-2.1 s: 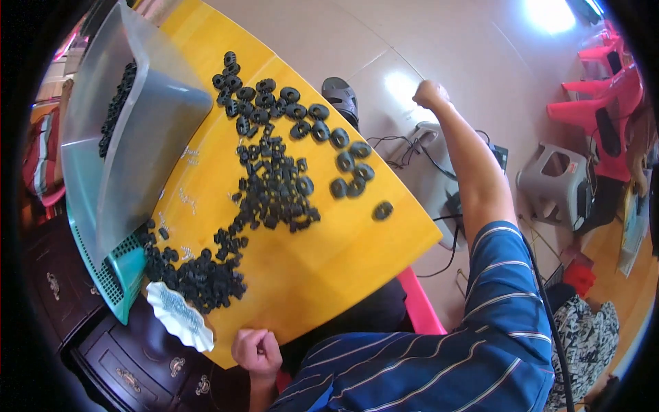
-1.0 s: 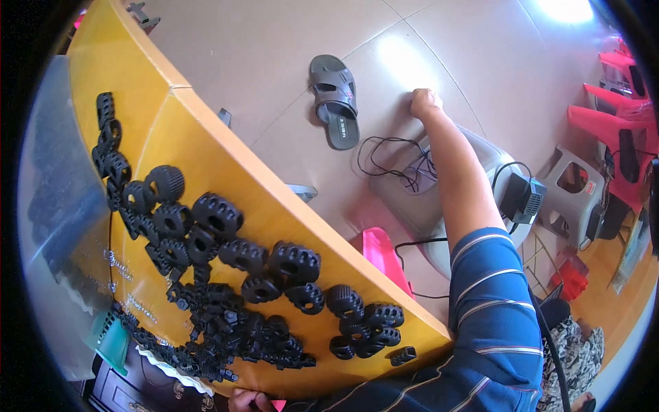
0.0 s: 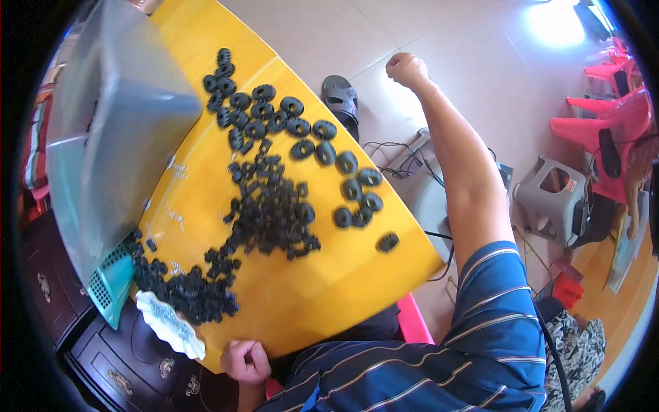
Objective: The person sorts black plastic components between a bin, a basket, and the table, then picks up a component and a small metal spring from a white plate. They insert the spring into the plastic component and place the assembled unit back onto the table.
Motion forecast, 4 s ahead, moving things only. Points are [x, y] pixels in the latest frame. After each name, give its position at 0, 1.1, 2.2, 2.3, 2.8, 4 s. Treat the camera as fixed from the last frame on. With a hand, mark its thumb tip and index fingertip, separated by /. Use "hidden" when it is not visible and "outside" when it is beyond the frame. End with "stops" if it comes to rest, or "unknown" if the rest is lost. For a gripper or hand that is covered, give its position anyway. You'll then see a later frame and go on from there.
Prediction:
black oval plastic shell: [387, 242] [387, 242] [387, 242] [387, 242] [387, 242] [321, 330]
left hand: [253, 341]/[251, 344] [259, 354]/[255, 349] [304, 369]/[296, 369] [301, 369]/[295, 369] [297, 356]/[296, 355] [293, 361]/[292, 358]
right hand: [390, 66]/[390, 67] [312, 338]/[305, 327] [289, 356]/[299, 354] [289, 357]/[298, 352] [294, 353]/[298, 348] [322, 352]/[316, 338]

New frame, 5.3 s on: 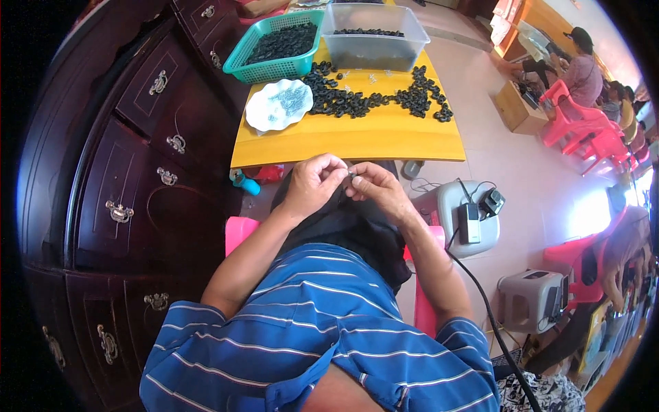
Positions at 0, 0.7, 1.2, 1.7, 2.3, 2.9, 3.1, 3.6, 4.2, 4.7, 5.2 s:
black oval plastic shell: [351, 176] [359, 169] [367, 171] [376, 161] [375, 162] [375, 162] [374, 160] [370, 164] [366, 166] stops
small black plastic plunger: hidden hidden hidden hidden [355, 125] [355, 140] [356, 145] [356, 160] [359, 163] [363, 167] hidden
left hand: [344, 171]/[344, 171] [346, 173]/[344, 172] [360, 174]/[356, 171] [362, 136]/[360, 121] [352, 137]/[350, 124] [353, 134]/[349, 132] [351, 141]/[352, 139] [354, 157]/[353, 159] [355, 155]/[354, 157] [363, 164]/[360, 166] [366, 164]/[367, 160]
right hand: [356, 179]/[349, 175] [360, 166]/[356, 166] [370, 169]/[369, 171] [383, 161]/[376, 157] [380, 160]/[373, 158] [380, 162]/[373, 160] [378, 161]/[372, 158] [374, 163]/[368, 165] [370, 166]/[364, 165] [368, 168]/[366, 167] [374, 167]/[367, 167]

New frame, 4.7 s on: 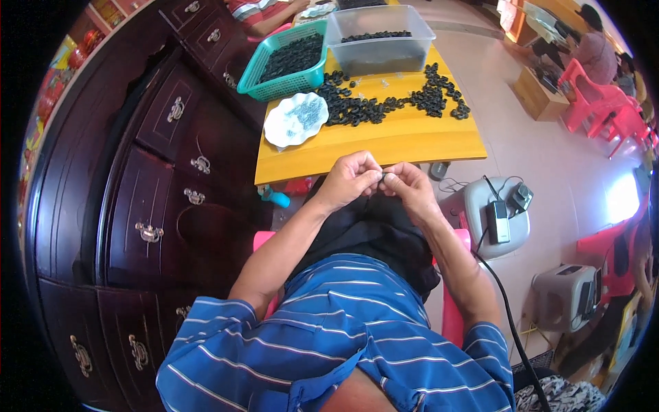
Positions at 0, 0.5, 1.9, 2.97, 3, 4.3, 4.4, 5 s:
left hand: [380, 172]/[378, 174] [384, 171]/[384, 168] [388, 184]/[388, 173] [324, 81]/[317, 67] [333, 89]/[332, 77] [354, 118]/[355, 118] [355, 120]/[355, 119] [356, 123]/[357, 119]
right hand: [387, 175]/[385, 174] [392, 173]/[386, 174] [398, 173]/[389, 174] [378, 187]/[387, 189] [378, 186]/[387, 189] [379, 184]/[394, 189] stops

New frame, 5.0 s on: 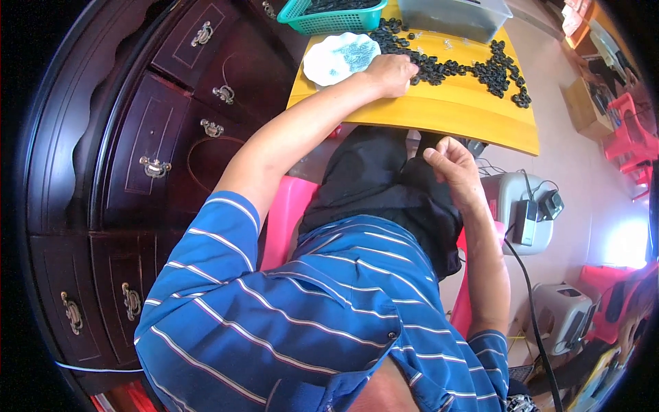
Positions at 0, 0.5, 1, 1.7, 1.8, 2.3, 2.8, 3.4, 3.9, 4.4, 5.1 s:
black oval plastic shell: hidden hidden [456, 137] [437, 129] [440, 105] [449, 106] [450, 106] [452, 104] [441, 110] [428, 115] [438, 112]
small metal spring: hidden hidden hidden hidden hidden hidden hidden [449, 86] [443, 102] hidden hidden
left hand: [407, 79]/[409, 75] [427, 100]/[424, 101] [457, 129]/[457, 130] [414, 39]/[412, 35] [414, 40]/[411, 37] [410, 41]/[410, 41] [415, 43]/[413, 42] [444, 83]/[445, 83] [438, 103]/[437, 100] [424, 107]/[423, 99] [432, 92]/[435, 87]
right hand: [426, 152]/[441, 160] [449, 133]/[438, 139] [464, 137]/[454, 134] [442, 130]/[437, 123] [443, 108]/[438, 103] [454, 106]/[449, 103] [458, 106]/[451, 103] [460, 106]/[452, 103] [446, 107]/[439, 107] [438, 113]/[430, 113] [448, 109]/[437, 109]

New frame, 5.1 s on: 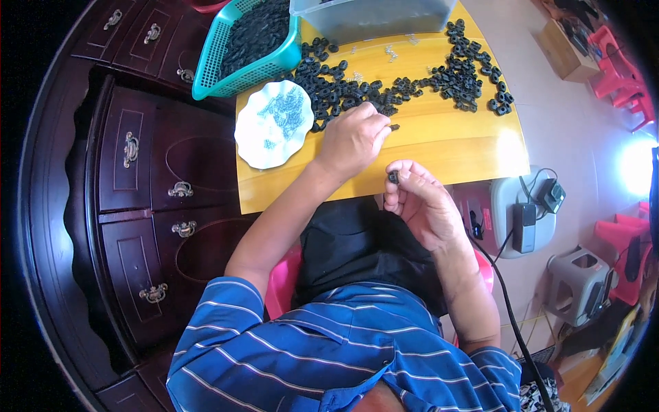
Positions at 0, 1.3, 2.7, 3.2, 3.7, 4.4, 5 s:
small black plastic plunger: hidden hidden [372, 172] [374, 183] [379, 180] [397, 156] hidden
left hand: [385, 130]/[387, 122] [376, 123]/[379, 118] [368, 174]/[371, 166] [369, 182]/[369, 176] [377, 180]/[373, 180] [393, 174]/[391, 139] [394, 175]/[401, 154]
right hand: [405, 170]/[392, 170] [406, 169]/[394, 168] [394, 174]/[385, 169] [389, 178]/[383, 174] [386, 178]/[386, 175] [409, 164]/[401, 161] [410, 169]/[406, 168]

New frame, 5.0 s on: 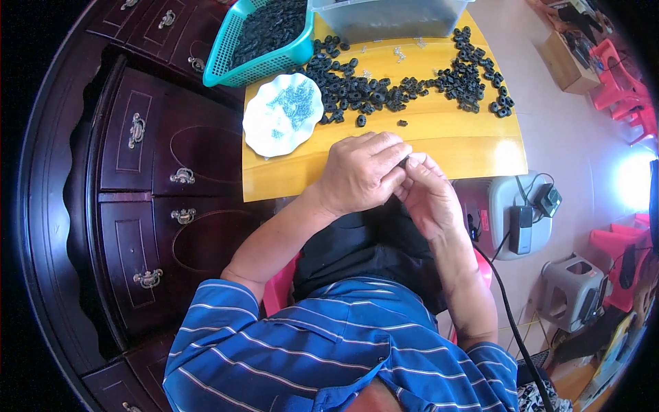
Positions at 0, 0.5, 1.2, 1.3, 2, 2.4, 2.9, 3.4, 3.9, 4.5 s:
black oval plastic shell: [404, 163] [402, 164] [296, 48] hidden hidden hidden hidden hidden hidden hidden
black oval plastic shell: [361, 121] [361, 121] [361, 121] [361, 121] [363, 123] [362, 126] [400, 165] [391, 165] [395, 163] [396, 163]
left hand: [399, 167]/[407, 147] [400, 170]/[405, 150] [306, 61]/[299, 37] [281, 44]/[264, 15] [368, 131]/[364, 120] [362, 130]/[362, 118] [396, 168]/[406, 148] [385, 122]/[387, 115] [365, 69]/[366, 68] [364, 65]/[361, 64]
right hand: [415, 162]/[410, 161] [412, 163]/[409, 164] [388, 178]/[378, 172] [387, 178]/[377, 173] [387, 177]/[378, 173] [387, 175]/[378, 168] [411, 157]/[395, 160] [402, 166]/[392, 160] stops

